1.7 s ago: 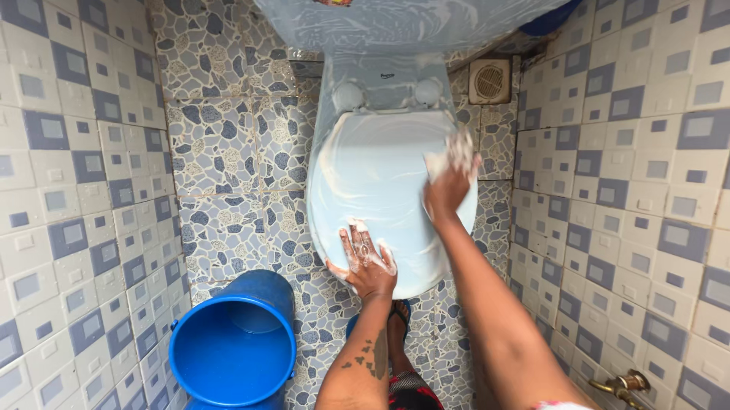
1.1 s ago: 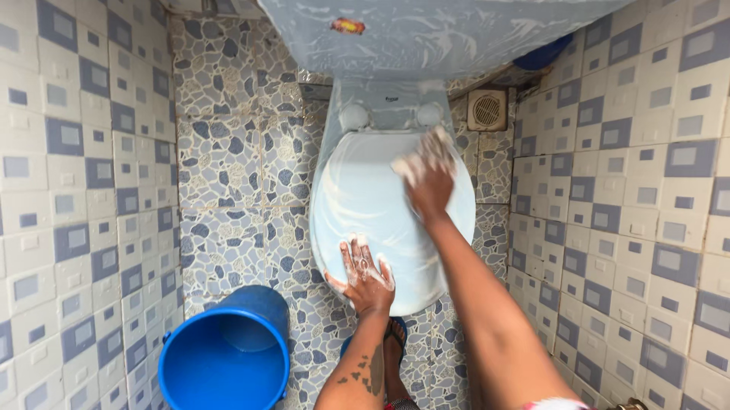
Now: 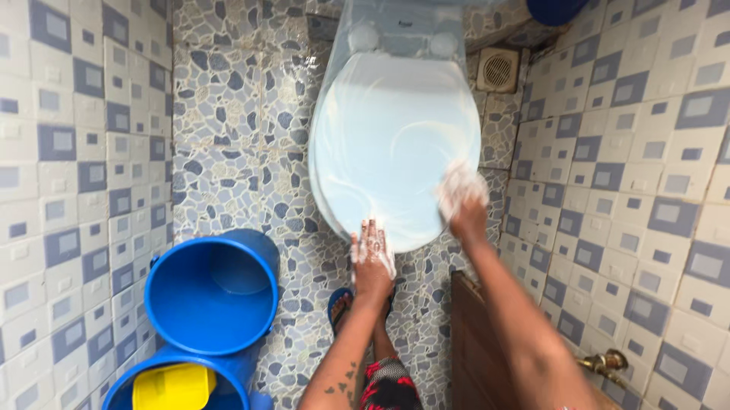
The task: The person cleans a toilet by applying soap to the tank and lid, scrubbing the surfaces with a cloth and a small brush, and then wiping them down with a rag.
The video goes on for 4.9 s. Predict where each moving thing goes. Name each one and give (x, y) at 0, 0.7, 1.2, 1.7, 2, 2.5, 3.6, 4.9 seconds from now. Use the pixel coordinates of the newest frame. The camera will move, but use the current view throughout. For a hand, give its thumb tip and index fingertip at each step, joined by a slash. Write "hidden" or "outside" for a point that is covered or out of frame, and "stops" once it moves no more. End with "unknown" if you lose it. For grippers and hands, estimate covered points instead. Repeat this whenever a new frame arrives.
red and white cloth: (459, 189) (413, 239) (438, 235) (468, 185) (465, 172) (463, 125) (403, 54) (402, 36)
left hand: (386, 247)/(379, 223) (347, 258)/(340, 245) (406, 245)/(387, 215) (418, 228)/(405, 174) (421, 228)/(408, 171) (419, 173)/(400, 115) (410, 148)/(396, 79) (418, 128)/(387, 83)
right hand: (435, 189)/(446, 174) (416, 240)/(401, 234) (456, 216)/(450, 208) (474, 168)/(463, 162) (468, 165)/(464, 156) (459, 108)/(457, 90) (413, 62)/(408, 46) (398, 54)/(397, 35)

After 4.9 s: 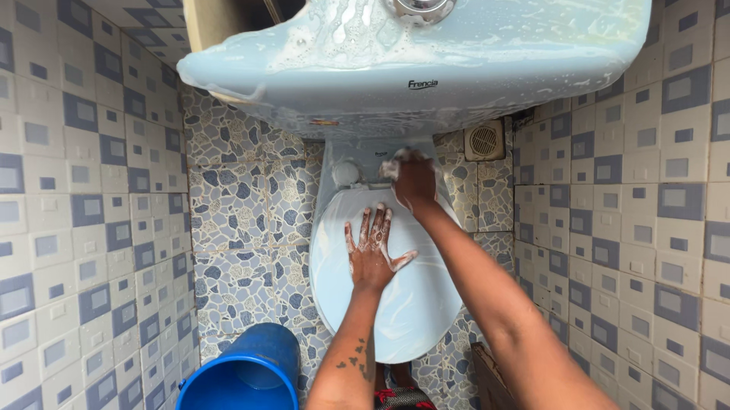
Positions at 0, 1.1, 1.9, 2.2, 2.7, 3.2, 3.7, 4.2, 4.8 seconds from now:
red and white cloth: (397, 165) (373, 165) (365, 173) (369, 177) (368, 175) (368, 173) (386, 252) (383, 294) (384, 320)
left hand: (417, 255)/(386, 213) (385, 229)/(350, 209) (385, 229)/(352, 208) (387, 231)/(354, 210) (386, 231)/(354, 209) (386, 231)/(355, 210) (378, 258)/(376, 252) (338, 299)/(323, 286) (385, 303)/(389, 294)
right hand: (395, 180)/(393, 164) (377, 177)/(367, 164) (379, 175)/(373, 170) (379, 173)/(379, 164) (380, 175)/(377, 167) (375, 175)/(376, 165) (404, 246)/(395, 246) (433, 275)/(423, 266) (430, 300)/(415, 297)

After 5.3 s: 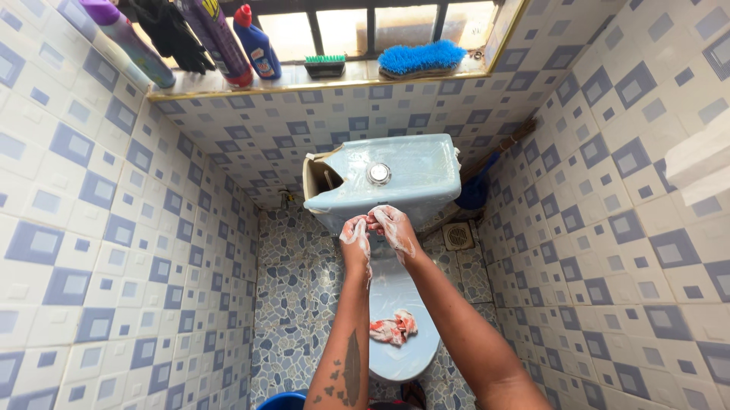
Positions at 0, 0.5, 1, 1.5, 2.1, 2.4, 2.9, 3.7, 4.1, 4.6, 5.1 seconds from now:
small green-bristled scrub brush: (325, 66) (325, 66) (325, 66) (363, 148) (420, 271) (431, 272) (404, 242) (383, 247) (370, 249) (355, 256) (376, 249)
left hand: (362, 220)/(366, 218) (319, 121)/(327, 119) (312, 109)/(322, 107) (347, 156)/(346, 150) (397, 281)/(395, 271) (399, 291)/(399, 286) (402, 286)/(390, 270) (405, 288)/(393, 271) (406, 288)/(387, 273) (403, 291)/(389, 273) (403, 286)/(384, 272)
right hand: (376, 211)/(370, 215) (340, 103)/(339, 93) (344, 75)/(345, 66) (372, 141)/(363, 156) (428, 258)/(425, 265) (433, 263)/(436, 272) (397, 238)/(405, 237) (374, 241)/(386, 249) (360, 244)/(370, 250) (353, 250)/(362, 253) (366, 242)/(378, 251)

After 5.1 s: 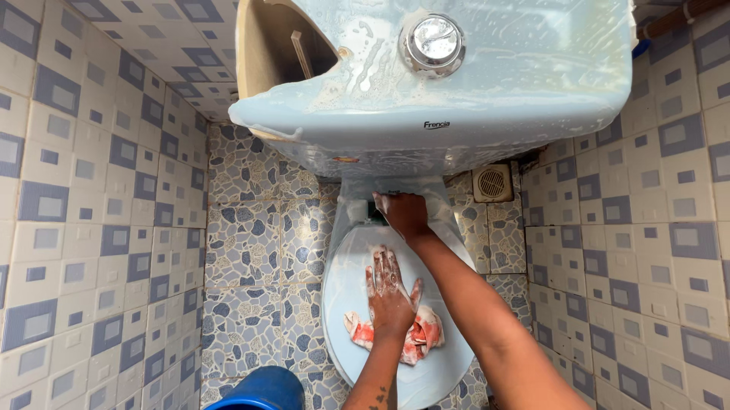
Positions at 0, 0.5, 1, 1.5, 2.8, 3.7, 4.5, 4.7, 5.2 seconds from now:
small green-bristled scrub brush: (379, 210) (358, 199) (370, 190) (385, 210) (353, 195) (351, 205) (416, 197) (411, 220) (434, 238)
left hand: (420, 278)/(389, 250) (418, 282)/(397, 252) (423, 278)/(394, 251) (420, 278)/(391, 250) (423, 278)/(394, 251) (420, 275)/(393, 246) (409, 253)/(397, 238) (406, 241)/(403, 232) (432, 251)/(432, 244)
right hand: (363, 198)/(382, 213) (353, 194)/(367, 204) (374, 179)/(386, 192) (376, 197)/(392, 195) (350, 207)/(358, 200) (354, 211)/(360, 203) (417, 208)/(421, 202) (419, 249)/(410, 231) (446, 257)/(449, 244)

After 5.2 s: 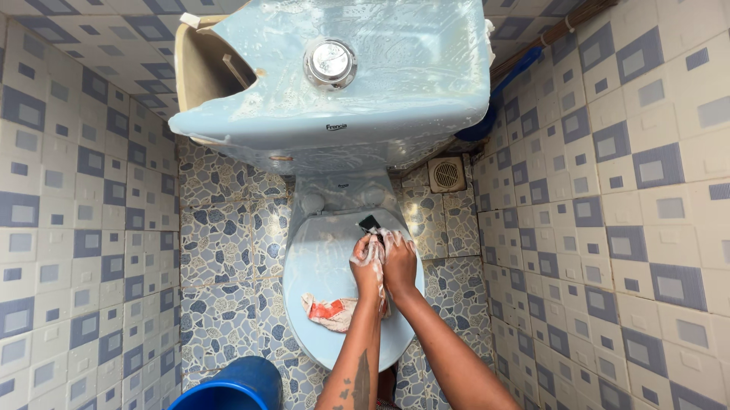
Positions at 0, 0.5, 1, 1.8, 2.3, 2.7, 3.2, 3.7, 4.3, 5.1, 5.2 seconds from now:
small green-bristled scrub brush: (373, 229) (372, 197) (369, 192) (369, 181) (387, 204) (386, 196) (390, 196) (387, 199) (390, 204) (386, 200) (395, 205)
left hand: (374, 241)/(374, 234) (384, 250)/(363, 215) (387, 251)/(364, 215) (383, 251)/(363, 214) (388, 257)/(365, 211) (392, 255)/(369, 208) (395, 253)/(372, 206) (398, 253)/(373, 206) (402, 256)/(367, 216) stops
right hand: (381, 244)/(383, 233) (372, 192)/(388, 192) (371, 191)/(378, 188) (366, 185)/(377, 185) (382, 190)/(397, 193) (380, 186)/(396, 192) (382, 189)/(401, 195) (382, 202)/(401, 204) (383, 198)/(392, 202) (382, 199)/(402, 207) (391, 195)/(406, 210)

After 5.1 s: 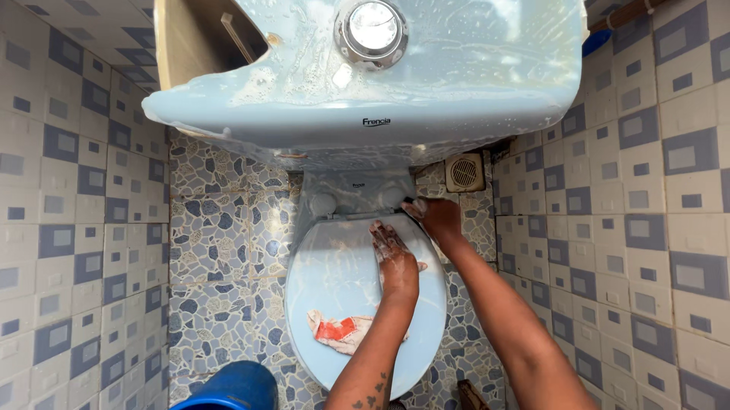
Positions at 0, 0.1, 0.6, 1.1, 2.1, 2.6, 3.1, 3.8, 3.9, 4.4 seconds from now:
small green-bristled scrub brush: (411, 208) (422, 214) (419, 199) (406, 191) (392, 194) (387, 204) (392, 208) (321, 214) (326, 212) (312, 205)
left hand: (425, 267)/(389, 230) (427, 267)/(389, 229) (427, 271)/(391, 232) (428, 269)/(389, 228) (426, 271)/(389, 232) (424, 270)/(387, 232) (426, 270)/(389, 232) (368, 263)/(330, 240) stops
right hand: (408, 207)/(428, 217) (419, 204)/(433, 221) (392, 200)/(414, 203) (399, 184)/(418, 189) (382, 196)/(397, 191) (383, 214)/(392, 209) (378, 212)/(397, 208) (313, 219)/(334, 213) (314, 224)/(337, 215) (302, 215)/(323, 203)

